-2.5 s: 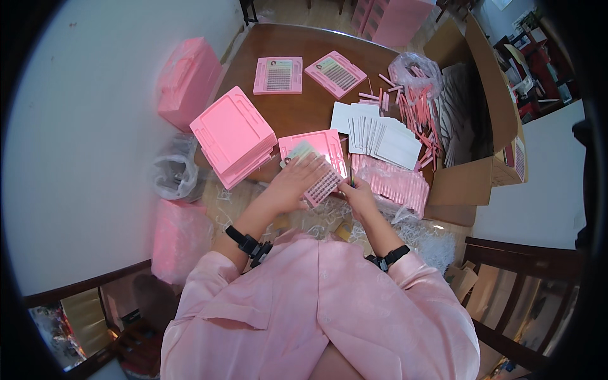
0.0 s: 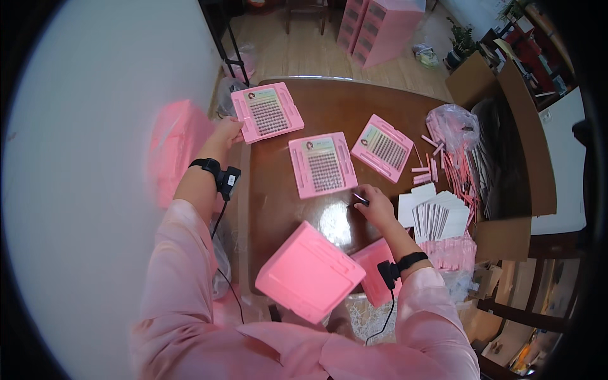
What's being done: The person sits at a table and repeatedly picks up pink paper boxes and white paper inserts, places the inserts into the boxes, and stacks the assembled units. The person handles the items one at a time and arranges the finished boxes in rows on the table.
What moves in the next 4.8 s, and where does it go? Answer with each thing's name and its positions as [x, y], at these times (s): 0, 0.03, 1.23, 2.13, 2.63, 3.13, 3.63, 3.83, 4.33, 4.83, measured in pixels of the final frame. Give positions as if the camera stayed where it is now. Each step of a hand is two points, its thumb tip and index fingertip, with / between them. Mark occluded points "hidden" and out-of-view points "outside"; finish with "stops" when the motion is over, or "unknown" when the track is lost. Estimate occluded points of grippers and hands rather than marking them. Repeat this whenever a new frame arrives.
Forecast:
pink tray with lash card: [323, 164] [323, 164] [286, 150] [283, 149] [283, 149] [281, 149] stops
pink tray with lash card: [383, 147] [383, 147] [383, 148] [356, 117] [328, 97] stops
pink plastic tray: [268, 112] [269, 110] [277, 97] stops
eyelash insert card: [267, 111] [268, 109] [278, 96] stops
dark metal tweezers: [361, 199] [358, 195] [393, 178] [403, 207] [412, 232] [410, 239] [410, 263] [414, 273] [439, 229] [449, 223]
left hand: [244, 120]/[241, 120] [245, 118]/[242, 118] [276, 184]/[260, 157] [345, 144]/[352, 131] [310, 118]/[317, 106] [307, 180]/[313, 153] [276, 178]/[278, 152] [270, 199]/[264, 170] [388, 274]/[389, 255] [394, 280]/[388, 262]
right hand: [358, 204]/[362, 190] [358, 203]/[360, 188] [389, 179]/[395, 171] [398, 207]/[402, 200] [406, 231]/[412, 224] [405, 239]/[410, 229] [405, 265]/[412, 258] [410, 275]/[416, 273] [434, 239]/[447, 219] [446, 235]/[457, 199]

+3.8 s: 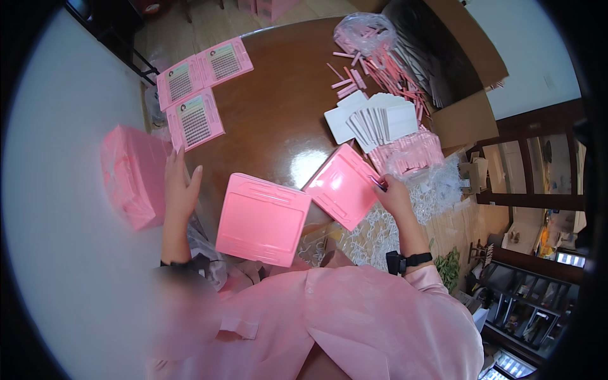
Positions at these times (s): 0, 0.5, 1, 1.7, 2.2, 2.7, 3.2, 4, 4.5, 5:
eyelash insert card: hidden [403, 118] [397, 114] [412, 115] [414, 183] [404, 204] [418, 210] [396, 222] [407, 225] [337, 194]
dark metal tweezers: [378, 183] [387, 132] [393, 122] [413, 116] [414, 132] [403, 182] [432, 188] [404, 212] [404, 194] [401, 235]
left hand: [199, 169]/[184, 146] [333, 190]/[324, 171] [349, 196]/[334, 179] [397, 169]/[380, 132] [430, 186]/[400, 127] [416, 202]/[404, 152] [421, 202]/[415, 152] [395, 222]/[388, 164] [426, 224]/[412, 177] [338, 187]/[315, 163]
right hand: [374, 187]/[380, 183] [387, 144]/[391, 119] [397, 136]/[391, 95] [407, 133]/[418, 84] [412, 142]/[406, 131] [408, 187]/[402, 190] [431, 193]/[425, 193] [416, 217]/[413, 213] [408, 198]/[401, 202] [407, 239]/[407, 237]

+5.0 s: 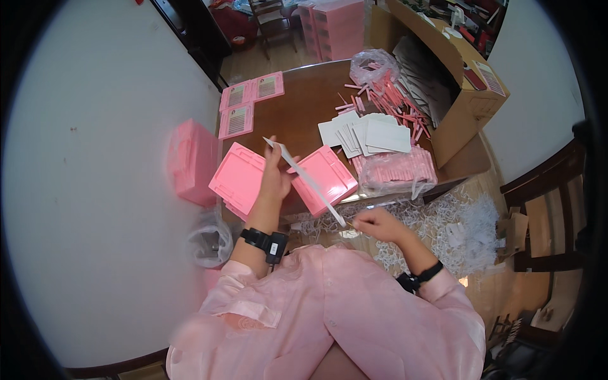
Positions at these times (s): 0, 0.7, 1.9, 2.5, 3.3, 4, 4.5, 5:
pink plastic tray: [239, 179] [239, 179] [239, 179] [255, 180] [253, 178] [242, 176] [241, 165] [290, 124]
eyelash insert card: [287, 160] [304, 187] [234, 173] [243, 177] [240, 174] [236, 174] [229, 161] [287, 122]
dark metal tweezers: [353, 224] [361, 190] [284, 173] [288, 180] [284, 187] [249, 154] [265, 151] [313, 112]
left hand: [277, 144]/[279, 139] [316, 208]/[336, 168] [257, 195]/[261, 161] [228, 173]/[230, 165] [227, 174]/[230, 168] [230, 163]/[232, 163] [236, 162]/[237, 167] [217, 173]/[218, 173]
right hand: [357, 228]/[363, 232] [350, 194]/[348, 196] [270, 176]/[273, 178] [276, 185]/[280, 189] [276, 187]/[288, 187] [246, 157]/[253, 145] [260, 147]/[270, 132] [306, 114]/[320, 115]

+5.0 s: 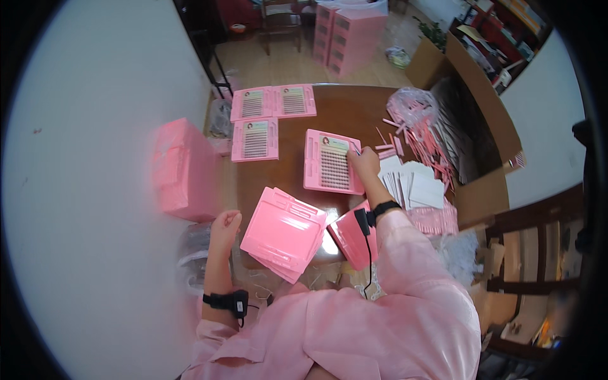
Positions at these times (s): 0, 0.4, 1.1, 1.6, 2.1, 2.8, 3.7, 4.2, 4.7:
pink plastic tray: [333, 162] [304, 139] stops
eyelash insert card: [334, 162] [305, 139] stops
eyelash insert card: hidden hidden [421, 193] [423, 182] [423, 194] [410, 218] [341, 286] [320, 290] [282, 255]
dark metal tweezers: [355, 150] [320, 126] [414, 166] [428, 189] [423, 202] [424, 241] [376, 258] [352, 271] [356, 305]
left hand: [240, 215]/[240, 213] [230, 252]/[230, 249] [248, 219]/[245, 211] [362, 206]/[357, 195] [431, 202]/[410, 154] [408, 208]/[407, 169] [327, 285]/[356, 220] [310, 289]/[337, 236] [265, 246]/[277, 207]
right hand: [350, 152]/[361, 154] [317, 129]/[327, 127] [408, 178]/[414, 163] [426, 205]/[433, 169] [419, 218]/[421, 181] [424, 250]/[421, 248] [373, 262]/[374, 259] [346, 278]/[349, 277] [356, 313]/[359, 312]

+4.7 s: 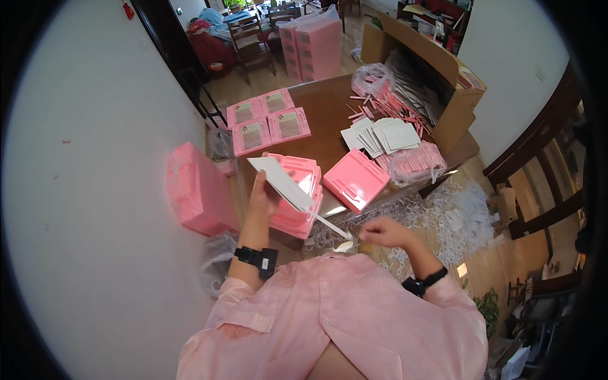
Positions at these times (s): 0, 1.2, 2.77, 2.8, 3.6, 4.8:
eyelash insert card: [281, 183] [341, 184] [301, 181] [299, 183] [285, 179] [276, 178]
eyelash insert card: hidden hidden [253, 207] [254, 207] [254, 203] [301, 192]
dark metal tweezers: [364, 233] [361, 176] [335, 184] [331, 185] [314, 173] [311, 174]
left hand: [265, 172]/[271, 153] [348, 211]/[357, 164] [241, 186]/[242, 184] [241, 186]/[241, 184] [248, 186]/[249, 182] [285, 176]/[297, 154]
right hand: [366, 240]/[370, 241] [356, 174]/[356, 181] [326, 190]/[326, 190] [323, 190]/[324, 191] [311, 183]/[317, 186] [311, 177]/[313, 181]

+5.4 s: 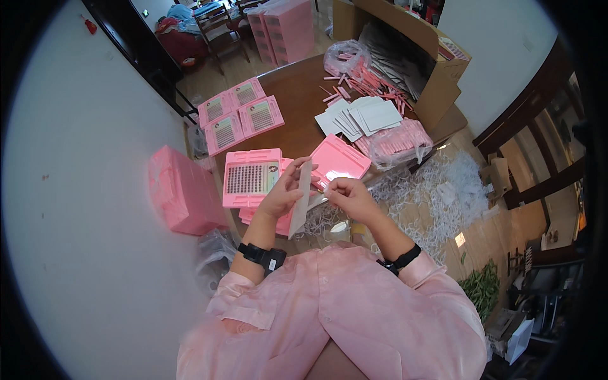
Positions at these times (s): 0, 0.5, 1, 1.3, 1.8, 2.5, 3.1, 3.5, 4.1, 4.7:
eyelash insert card: [301, 198] [281, 203] [279, 206] [256, 196] [270, 196] [300, 219] [314, 220] [263, 191] [325, 180] [340, 172]
dark metal tweezers: [333, 190] [343, 193] [313, 175] [314, 183] [315, 197] [302, 198] [318, 195] [340, 233] [357, 201] [369, 175]
left hand: [300, 190]/[306, 156] [254, 192]/[278, 155] [251, 198]/[275, 159] [232, 186]/[243, 153] [251, 188]/[261, 154] [289, 209]/[300, 178] [306, 211]/[317, 182] [243, 182]/[249, 162] [322, 159]/[302, 157] [310, 164]/[307, 157]
right hand: [327, 194]/[329, 199] [338, 198]/[341, 197] [305, 176]/[308, 176] [363, 232]/[367, 223] [306, 216]/[310, 212] [302, 198]/[302, 212] [319, 197]/[319, 210] [344, 238]/[351, 241] [347, 207]/[349, 205] [360, 179]/[362, 184]

